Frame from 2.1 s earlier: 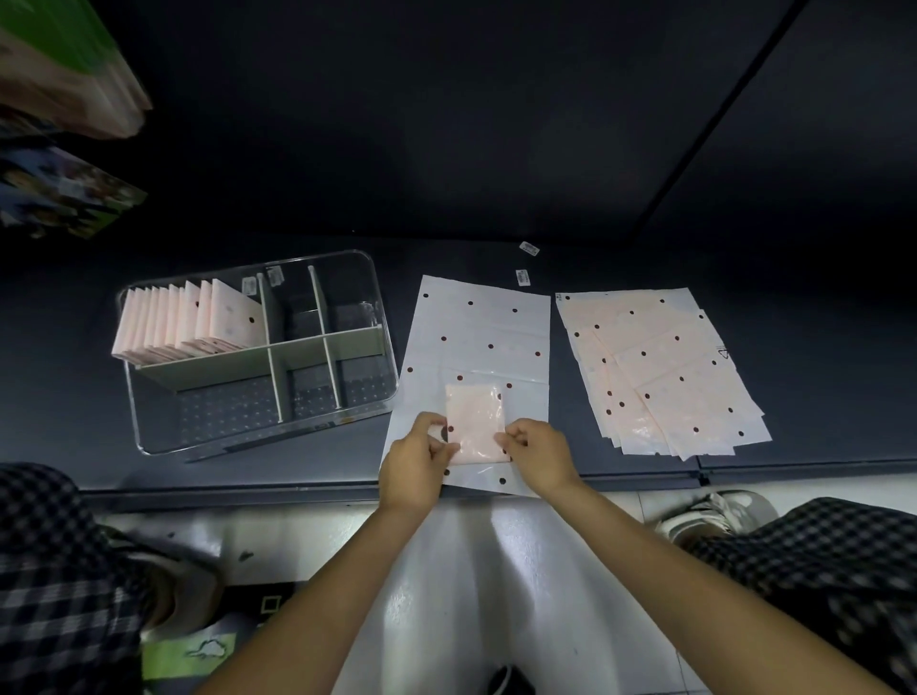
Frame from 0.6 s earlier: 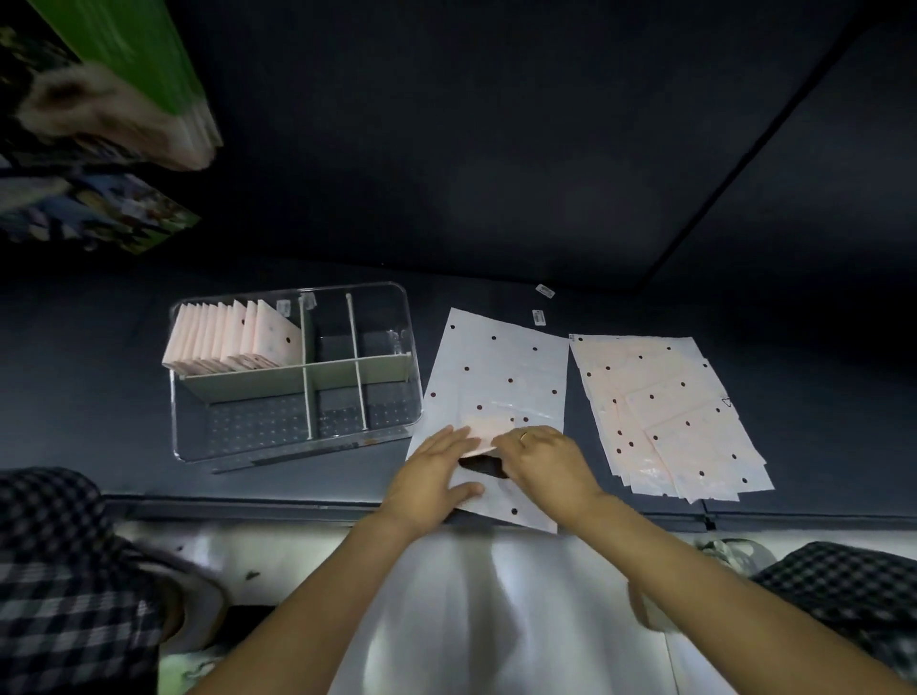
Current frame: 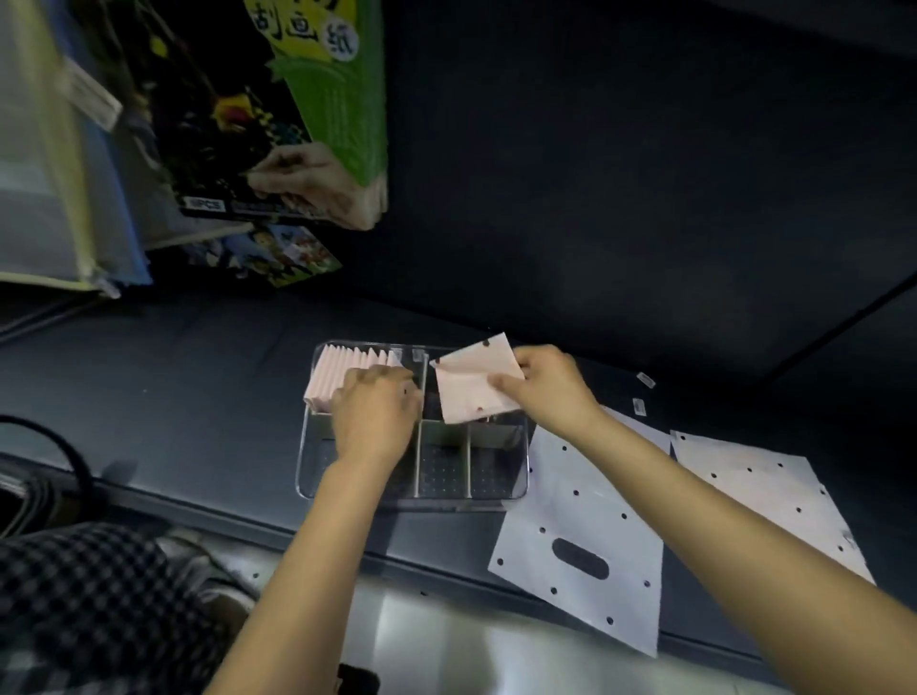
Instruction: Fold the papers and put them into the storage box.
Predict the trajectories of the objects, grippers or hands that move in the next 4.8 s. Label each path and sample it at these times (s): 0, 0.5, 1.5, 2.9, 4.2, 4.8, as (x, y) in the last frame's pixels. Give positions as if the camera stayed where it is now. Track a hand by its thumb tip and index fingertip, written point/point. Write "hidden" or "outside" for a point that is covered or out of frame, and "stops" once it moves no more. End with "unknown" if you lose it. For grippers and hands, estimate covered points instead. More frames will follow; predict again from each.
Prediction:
pink dotted paper bag: (477, 380) (393, 364) (406, 386) stops
pink dotted paper bag: (590, 516) (590, 516) (591, 503) (596, 515) (600, 555) (597, 543)
left hand: (411, 388)/(409, 376) (386, 401)/(389, 381) (543, 628)/(555, 558) (601, 627)/(593, 545) (578, 581)/(583, 567) (592, 593)/(596, 538)
right hand: (492, 373)/(485, 368) (415, 371)/(411, 377) (620, 682)/(609, 634) (649, 499)/(643, 472) (632, 604)/(632, 603) (614, 521)/(614, 522)

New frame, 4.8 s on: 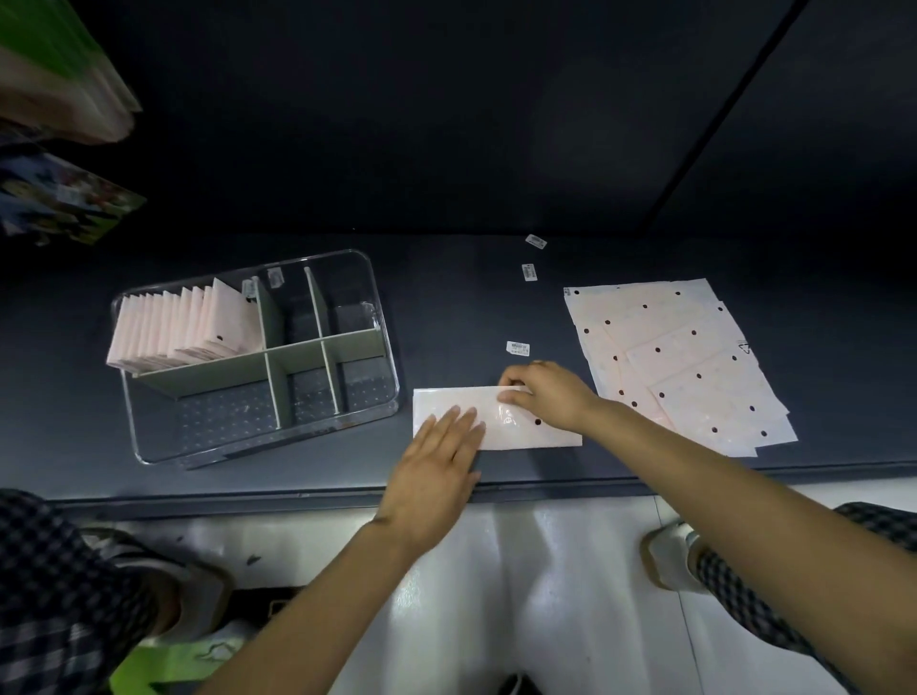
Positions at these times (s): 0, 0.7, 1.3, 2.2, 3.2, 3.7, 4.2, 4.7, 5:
pink dotted paper bag: (496, 418) (488, 423) (495, 424) (479, 451) (484, 432) (482, 434) (473, 443) (377, 358) (302, 283)
left hand: (479, 467)/(479, 416) (466, 437)/(447, 387) (466, 461)/(480, 423) (447, 511)/(464, 489) (499, 495)/(484, 426) (483, 488)/(476, 422) (450, 445)/(454, 449) (346, 375)/(353, 371) (227, 318)/(233, 304)
right hand: (499, 394)/(502, 395) (504, 447)/(516, 392) (549, 425)/(559, 423) (518, 487)/(487, 470) (508, 455)/(519, 438) (495, 484)/(498, 463) (502, 440)/(502, 442) (375, 355)/(380, 331) (299, 296)/(288, 282)

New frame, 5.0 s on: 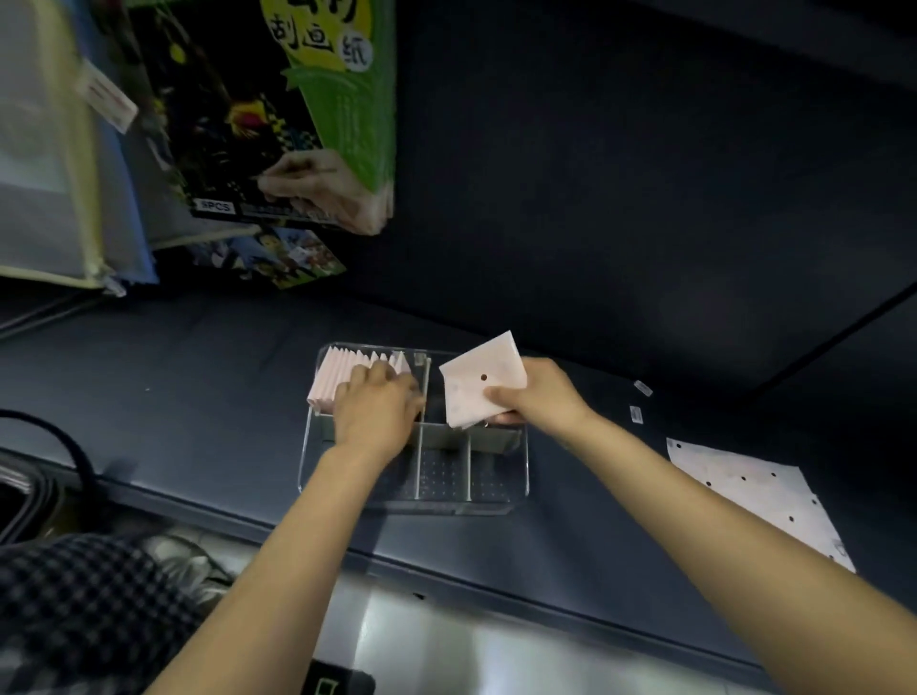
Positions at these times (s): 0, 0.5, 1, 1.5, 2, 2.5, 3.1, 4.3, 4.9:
pink dotted paper bag: (483, 380) (414, 379) (406, 374) (423, 386) stops
small pink dotted paper bag: (821, 603) (821, 603) (821, 603) (821, 603) (808, 596) (724, 557) (644, 559) (601, 538) (607, 545)
small pink dotted paper bag: hidden hidden hidden hidden hidden (778, 628) (722, 638) stops
left hand: (415, 391)/(415, 379) (382, 403)/(389, 392) (374, 393)/(375, 383) (408, 402)/(382, 364) (550, 506)/(533, 451) (567, 536)/(543, 478) (624, 664)/(627, 590) (611, 642)/(600, 568) (596, 649)/(602, 577)
right hand: (490, 393)/(484, 379) (432, 389)/(427, 379) (393, 388)/(415, 373) (479, 415)/(478, 414) (757, 589)/(792, 564) (699, 591)/(701, 559) (638, 626)/(626, 620) (642, 528)/(662, 541) (673, 646)/(666, 585)

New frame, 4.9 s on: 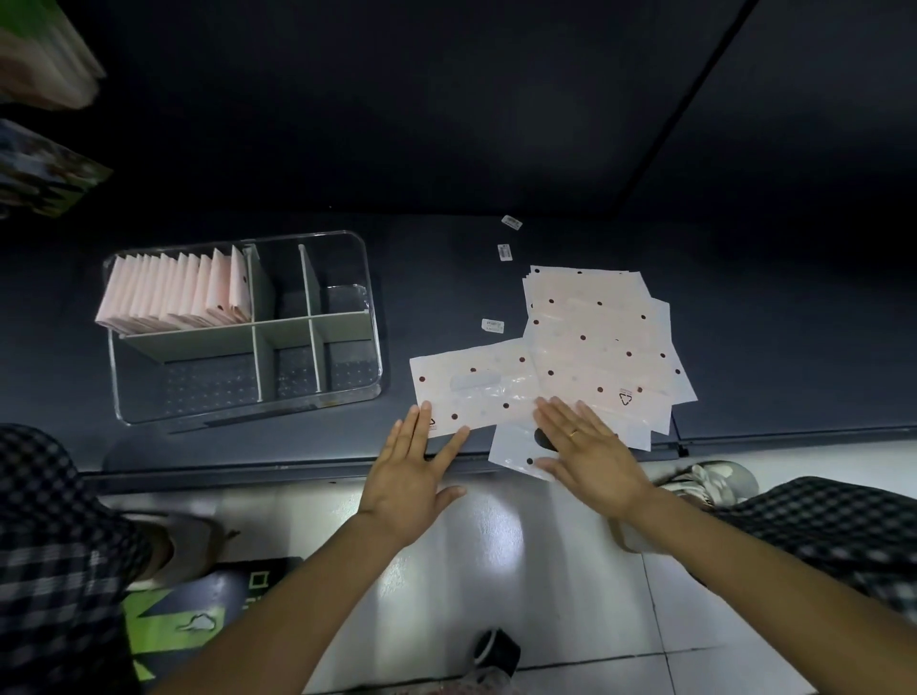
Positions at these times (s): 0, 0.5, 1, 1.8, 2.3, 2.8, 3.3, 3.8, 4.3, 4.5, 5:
small pink dotted paper bag: (474, 387) (475, 382) (477, 388) (478, 385) (479, 382) (477, 386) (458, 392) (438, 417) (432, 392) stops
small pink dotted paper bag: (559, 437) (559, 437) (559, 437) (559, 437) (559, 437) (559, 437) (559, 437) (552, 444) (511, 538) stops
left hand: (469, 478)/(463, 417) (467, 445)/(453, 401) (429, 399)/(434, 399) (499, 436)/(476, 375) (487, 442)/(464, 382) (483, 447)/(465, 384) (467, 463)/(463, 412) (401, 478)/(433, 432) (416, 417)/(414, 418) (412, 412)/(405, 415) (454, 435)/(435, 375)
right hand: (537, 455)/(536, 405) (543, 422)/(534, 427) (528, 382)/(525, 388) (519, 378)/(538, 388) (465, 428)/(462, 384) (513, 383)/(506, 356) (495, 406)/(500, 402) (485, 425)/(472, 430) (446, 406)/(457, 412) (446, 398)/(458, 408) (445, 396)/(452, 375)

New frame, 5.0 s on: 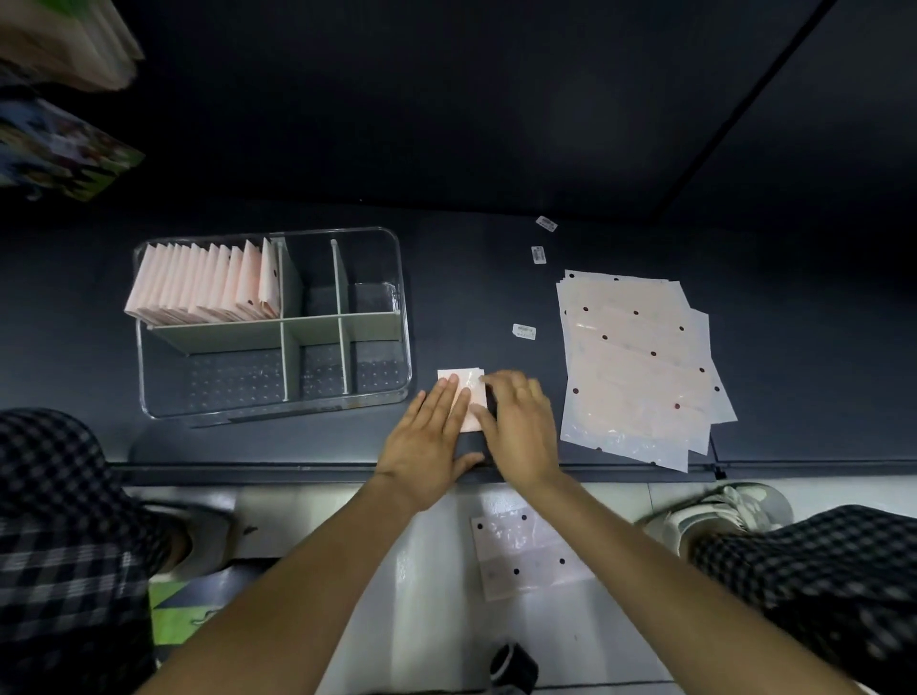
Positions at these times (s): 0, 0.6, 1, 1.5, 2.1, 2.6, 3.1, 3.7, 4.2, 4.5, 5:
small pink dotted paper bag: (463, 398) (460, 397) (462, 378) (330, 348) (313, 356) (300, 362) (309, 363) stops
small pink dotted paper bag: (530, 553) (530, 553) (530, 553) (530, 553) (530, 553) (496, 572) (526, 546) (551, 527) (552, 425) (560, 431) (560, 426)
left hand: (482, 445)/(464, 381) (471, 442)/(458, 377) (453, 405)/(446, 404) (340, 405)/(322, 394) (286, 398)/(286, 359) (300, 392)/(295, 372) (331, 406)/(323, 378) (477, 398)/(464, 418) (483, 388)/(476, 374) (477, 403)/(477, 408) (486, 415)/(486, 410)
right hand: (474, 403)/(482, 382) (489, 423)/(486, 423) (490, 351)/(479, 355) (336, 342)/(349, 378) (294, 371)/(305, 389) (498, 568)/(503, 537) (547, 576)/(539, 548) (530, 451)/(565, 439) (559, 417)/(559, 405) (547, 440)/(569, 354) (593, 321)/(592, 323)

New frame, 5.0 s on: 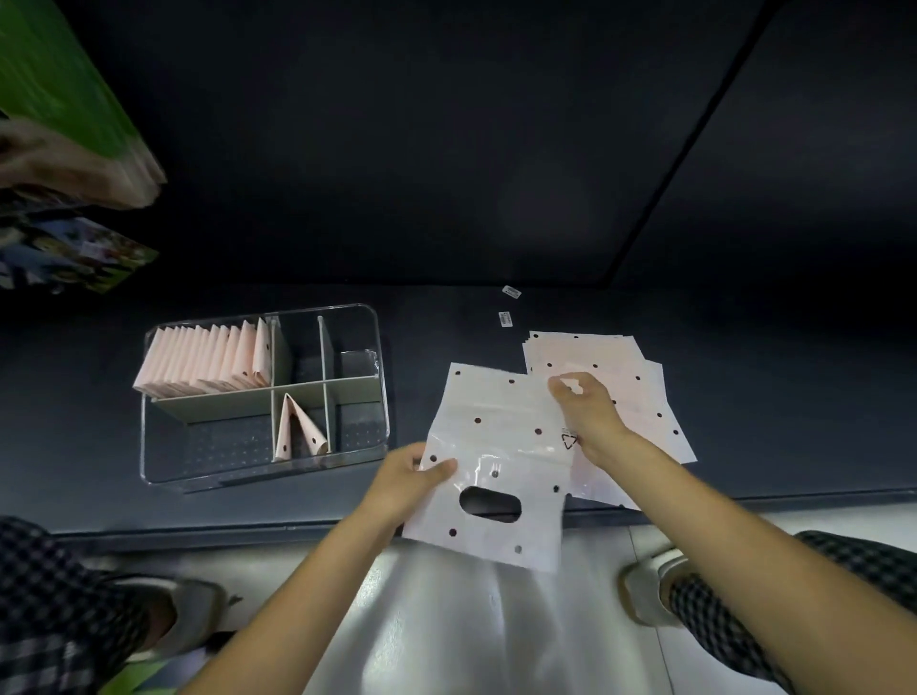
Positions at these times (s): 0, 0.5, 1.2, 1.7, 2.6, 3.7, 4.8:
small pink dotted paper bag: (497, 461) (467, 467) (473, 449) (469, 443) (472, 441) (477, 449) (472, 449)
left hand: (455, 464)/(456, 460) (437, 498)/(445, 483) (452, 440)/(417, 401) (478, 538)/(466, 475) (447, 530)/(438, 461) (476, 481)/(471, 433) (471, 512)/(471, 454)
right hand: (549, 374)/(550, 376) (517, 547)/(496, 468) (513, 478)/(504, 449) (517, 438)/(522, 440) (507, 510)/(511, 479) (516, 435)/(539, 446) (506, 433)/(500, 413)

